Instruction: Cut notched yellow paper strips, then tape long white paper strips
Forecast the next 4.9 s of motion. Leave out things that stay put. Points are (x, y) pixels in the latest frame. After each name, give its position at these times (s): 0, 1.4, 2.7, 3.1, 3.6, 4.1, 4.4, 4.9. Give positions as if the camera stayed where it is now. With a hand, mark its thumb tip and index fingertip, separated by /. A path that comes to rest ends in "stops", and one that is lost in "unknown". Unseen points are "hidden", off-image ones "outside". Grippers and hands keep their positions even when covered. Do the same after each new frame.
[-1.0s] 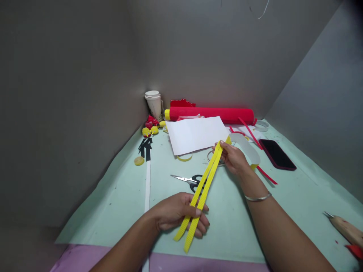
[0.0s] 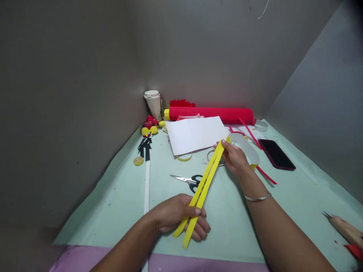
left hand: (204, 212)/(205, 219) (203, 212)/(207, 218) (203, 213)/(210, 213) (202, 207)/(211, 212) (186, 191)/(193, 176) (184, 195)/(187, 173) (179, 174)/(184, 169) (210, 167)/(210, 163)

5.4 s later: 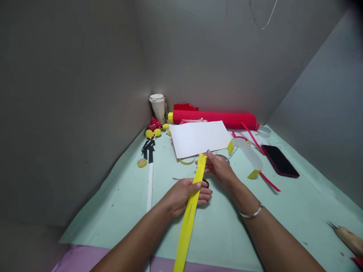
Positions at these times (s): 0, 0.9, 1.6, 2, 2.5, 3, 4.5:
left hand: (206, 183)/(207, 186) (201, 191)/(205, 193) (196, 182)/(204, 187) (198, 184)/(203, 187) (198, 186)/(203, 189) stops
right hand: (207, 151)/(199, 156) (202, 156)/(195, 161) (200, 160)/(195, 164) stops

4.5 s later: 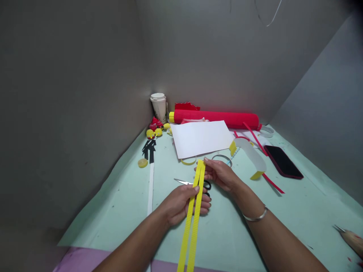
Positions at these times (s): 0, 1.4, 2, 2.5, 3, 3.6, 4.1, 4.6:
pair of notched yellow paper strips: (193, 214) (195, 215) (196, 211) (193, 203) (151, 184) (154, 170) stops
single yellow paper strip: (189, 163) (189, 163) (189, 163) (189, 163) (189, 163) (197, 154) (212, 161) (214, 161)
left hand: (201, 188)/(206, 192) (206, 196)/(209, 199) (206, 198)/(210, 201) (201, 192)/(206, 193) (155, 164)/(159, 160) (149, 160)/(138, 152) unknown
right hand: (203, 159)/(198, 167) (207, 156)/(204, 162) (213, 153)/(211, 158) (219, 148)/(209, 152) (194, 170)/(189, 167) (206, 161)/(202, 160) (214, 158)/(209, 154) (223, 153)/(212, 153)

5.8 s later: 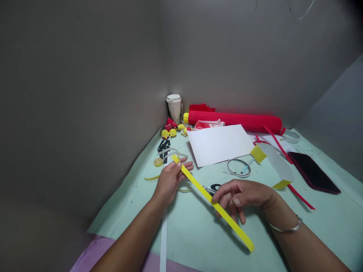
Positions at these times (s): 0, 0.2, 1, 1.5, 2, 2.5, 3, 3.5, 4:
single yellow paper strip: (212, 200) (217, 205) (222, 189) (219, 180) (207, 174) (200, 165) (203, 157) (216, 157) (225, 162)
left hand: (183, 163)/(187, 159) (189, 164)/(194, 162) (184, 163)/(189, 162) (178, 160)/(183, 158) (170, 158)/(175, 156) (162, 156)/(168, 153) (164, 156)/(168, 152) (184, 163)/(183, 159) (193, 174)/(195, 172)
right hand: (233, 205)/(214, 204) (224, 207)/(209, 203) (226, 194)/(222, 194) (229, 186)/(226, 185) (230, 184)/(228, 187) (238, 174)/(239, 177) (242, 158)/(242, 153) (255, 150)/(260, 145) (260, 148)/(266, 146)

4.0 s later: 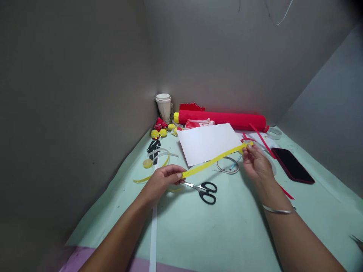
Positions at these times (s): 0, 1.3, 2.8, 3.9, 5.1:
single yellow paper strip: (213, 161) (213, 188) (204, 187) (176, 168) (173, 171)
black-handled scissors: (200, 188) (200, 188) (200, 188) (203, 188) (207, 192)
left hand: (182, 175)/(184, 172) (219, 241)/(227, 223) (214, 197)/(211, 199) (186, 179)/(187, 178) (185, 177)/(185, 174)
right hand: (246, 146)/(251, 144) (227, 151)/(229, 143) (201, 168)/(196, 165) (215, 196)/(206, 188) (208, 198)/(201, 188)

